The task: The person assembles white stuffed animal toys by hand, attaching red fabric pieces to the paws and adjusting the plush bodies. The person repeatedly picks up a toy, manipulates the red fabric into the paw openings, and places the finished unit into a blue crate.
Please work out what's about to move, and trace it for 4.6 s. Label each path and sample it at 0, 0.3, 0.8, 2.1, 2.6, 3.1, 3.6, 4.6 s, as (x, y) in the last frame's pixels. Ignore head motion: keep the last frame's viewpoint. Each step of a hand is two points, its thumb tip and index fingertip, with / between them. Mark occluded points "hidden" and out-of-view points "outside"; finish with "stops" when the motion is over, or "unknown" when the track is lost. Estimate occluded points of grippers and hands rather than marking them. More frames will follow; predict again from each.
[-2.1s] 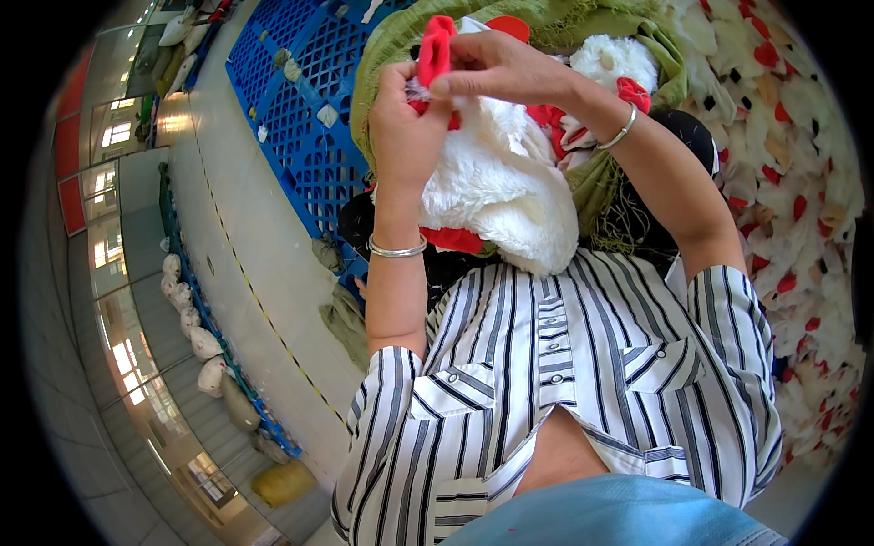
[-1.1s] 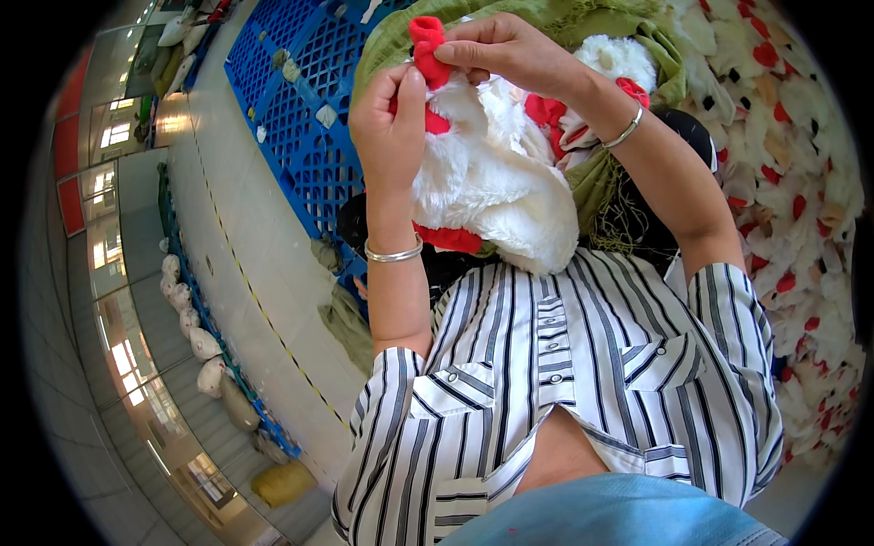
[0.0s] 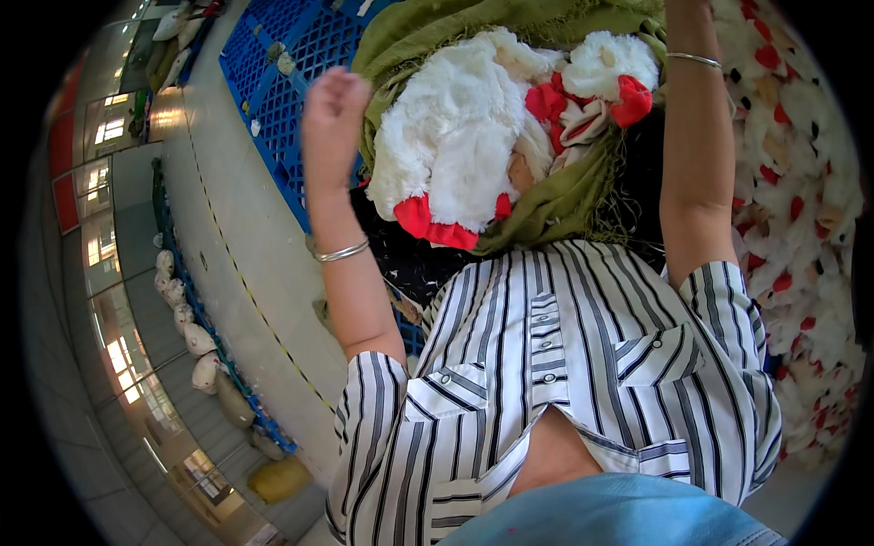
white plush lamb skin with red paws: (451, 134) (448, 123) (357, 107) (433, 90) (296, 234) (442, 131) (473, 144) (438, 131)
left hand: (367, 86)/(355, 72) (484, 155)/(473, 123) (235, 133)/(260, 80) (372, 59)/(393, 53) (144, 219)/(165, 191) (306, 132)/(314, 156) (447, 90)/(428, 88) (354, 77)/(372, 77)
right hand: outside outside outside/(443, 5) (482, 85)/(461, 61) outside outside outside (432, 125)/(428, 106)

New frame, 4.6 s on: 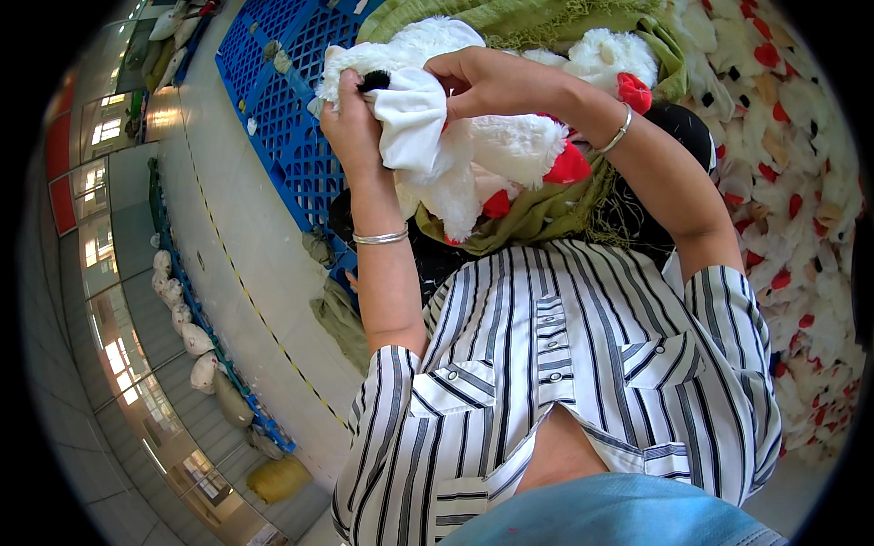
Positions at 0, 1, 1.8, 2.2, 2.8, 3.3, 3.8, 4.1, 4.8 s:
white plush lamb skin with red paws: (437, 130) (351, 147) (437, 145) (446, 140) (445, 136) (435, 85) (407, 128) (481, 141) (491, 164)
left hand: (349, 73)/(368, 73) (168, 200)/(180, 133) (416, 86)/(409, 75) (434, 97)/(433, 84) (419, 82)/(414, 85) (353, 144)/(347, 124) (176, 171)/(173, 139) (374, 79)/(365, 62) (401, 86)/(406, 65)
right hand: (430, 123)/(426, 103) (456, 147)/(419, 134) (463, 92)/(440, 77) (458, 56)/(442, 52) (472, 24)/(467, 32) outside unknown

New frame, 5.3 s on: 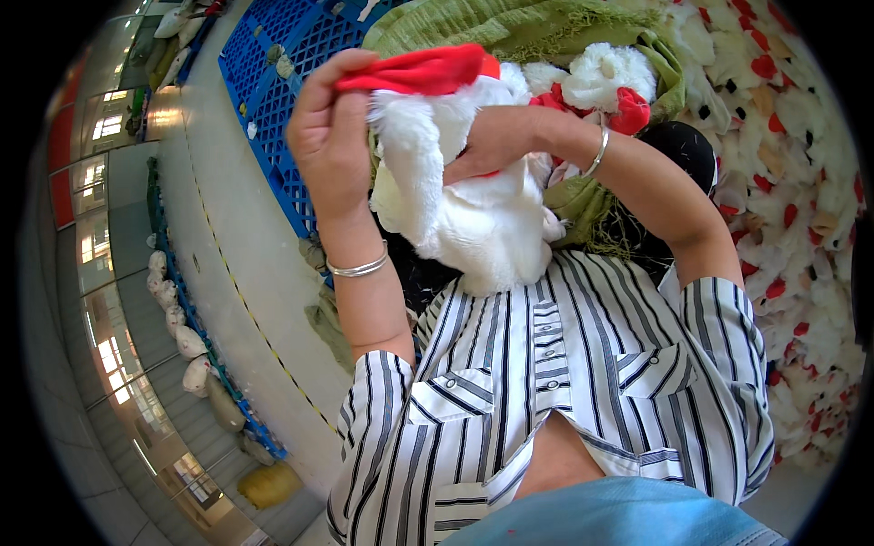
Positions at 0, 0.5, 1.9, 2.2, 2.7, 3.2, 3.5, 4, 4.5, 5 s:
white plush lamb skin with red paws: hidden (463, 127) (460, 87) (452, 91) (480, 111) (487, 183) (473, 170) (508, 171) (510, 147) (502, 143)
left hand: (340, 87)/(339, 55) (431, 138)/(411, 119) (433, 116)/(433, 96) (436, 119)/(432, 98) (392, 139)/(381, 105) (244, 195)/(244, 168) (292, 178)/(290, 171) (467, 131)/(427, 82) (463, 97)/(473, 91) (441, 98)/(465, 91)

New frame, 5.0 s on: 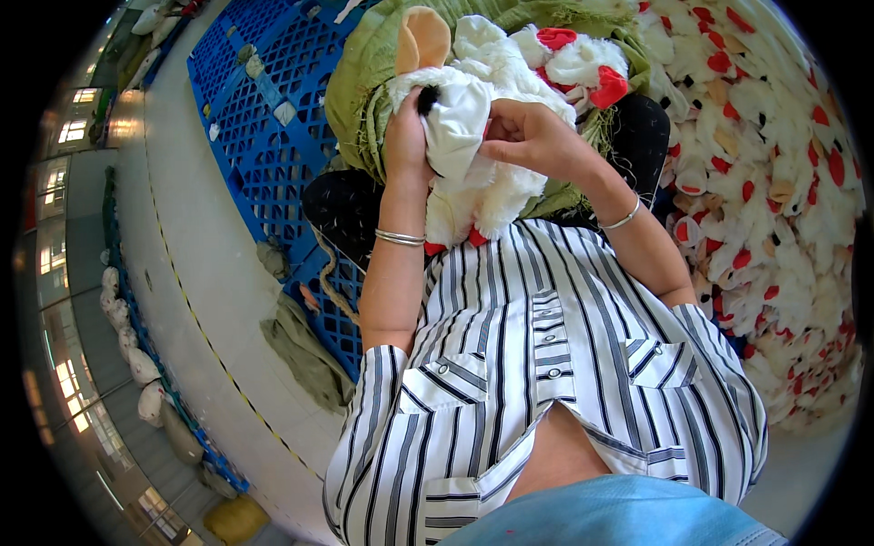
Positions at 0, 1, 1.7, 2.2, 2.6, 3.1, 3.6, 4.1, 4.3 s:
white plush lamb skin with red paws: (475, 130) (449, 94) (455, 81) (463, 80) (459, 95) (457, 97) (498, 76) (497, 155) (495, 158)
left hand: (415, 86)/(439, 82) (386, 106)/(364, 91) (439, 125)/(432, 106) (429, 115)/(430, 100) (367, 156)/(359, 137) (337, 123)/(330, 121) (264, 132)/(260, 108) (395, 99)/(405, 83) (408, 121)/(408, 106)
right hand: (484, 142)/(480, 131) (506, 79)/(504, 72) (473, 128)/(471, 109) (510, 97)/(516, 102) (631, 28)/(614, 29) (552, 138)/(535, 105) (695, 27)/(681, 16) (504, 96)/(498, 93) (524, 88)/(517, 93)

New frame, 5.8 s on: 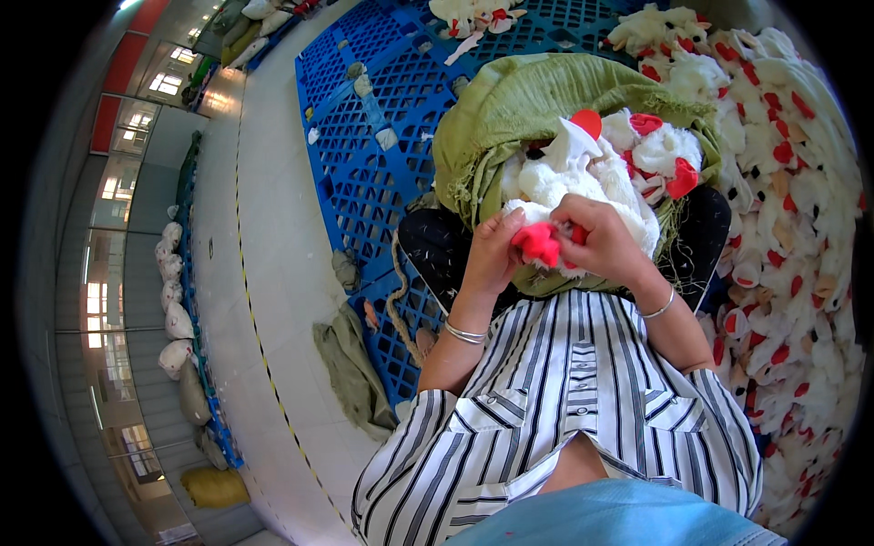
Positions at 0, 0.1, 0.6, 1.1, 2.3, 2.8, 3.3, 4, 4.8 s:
white plush lamb skin with red paws: (580, 191) (573, 185) (581, 209) (583, 213) (572, 207) (574, 164) (566, 188) hidden hidden
white plush lamb skin with red paws: hidden hidden hidden hidden hidden hidden hidden (585, 174) (532, 190)
left hand: (513, 208)/(531, 215) (507, 208)/(522, 216) (529, 186)/(527, 172) (546, 185)/(539, 178) (494, 173)/(489, 179) (245, 128)/(233, 111) (514, 186)/(511, 177) (521, 183)/(529, 183) (542, 194)/(552, 185)
right hand: (556, 244)/(558, 222) (565, 223)/(566, 210) (577, 178)/(567, 177) (588, 179)/(587, 171) (587, 172)/(580, 164) (758, 81)/(745, 77) (602, 163)/(604, 164) (760, 84)/(756, 67) (575, 128)/(558, 123)

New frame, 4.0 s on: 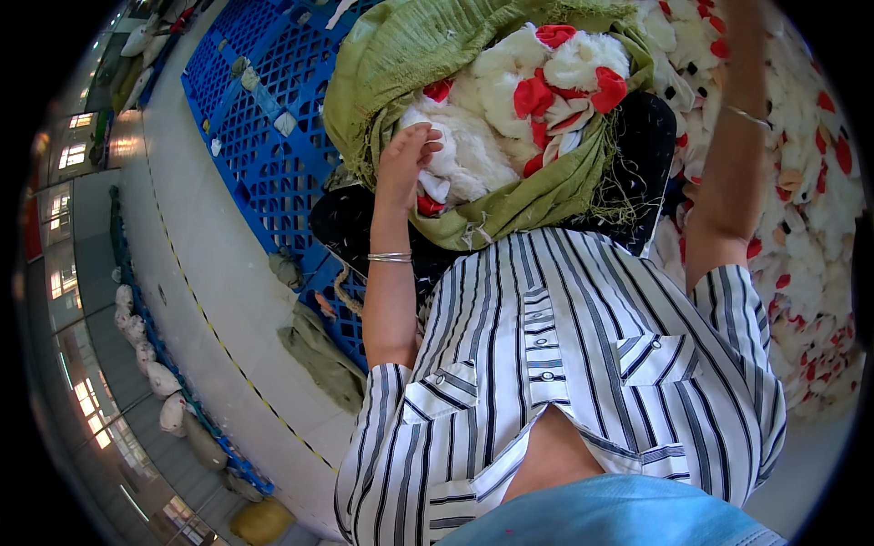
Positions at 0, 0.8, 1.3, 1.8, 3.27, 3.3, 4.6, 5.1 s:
white plush lamb skin with red paws: (492, 102) (430, 138) (397, 125) (422, 136) (461, 162) (466, 164) (468, 194) (463, 177)
left hand: (421, 131)/(431, 128) (444, 138)/(455, 124) (372, 128)/(400, 100) (305, 265)/(359, 233) (274, 149)/(295, 146) (279, 151)/(301, 149) (448, 112)/(455, 116) (404, 108)/(426, 106)
right hand: outside (456, 55)/(436, 55) (445, 103)/(435, 87) (515, 37)/(486, 32) (568, 10)/(547, 9) (569, 13)/(549, 8) (472, 143)/(479, 130) (462, 187)/(480, 156)

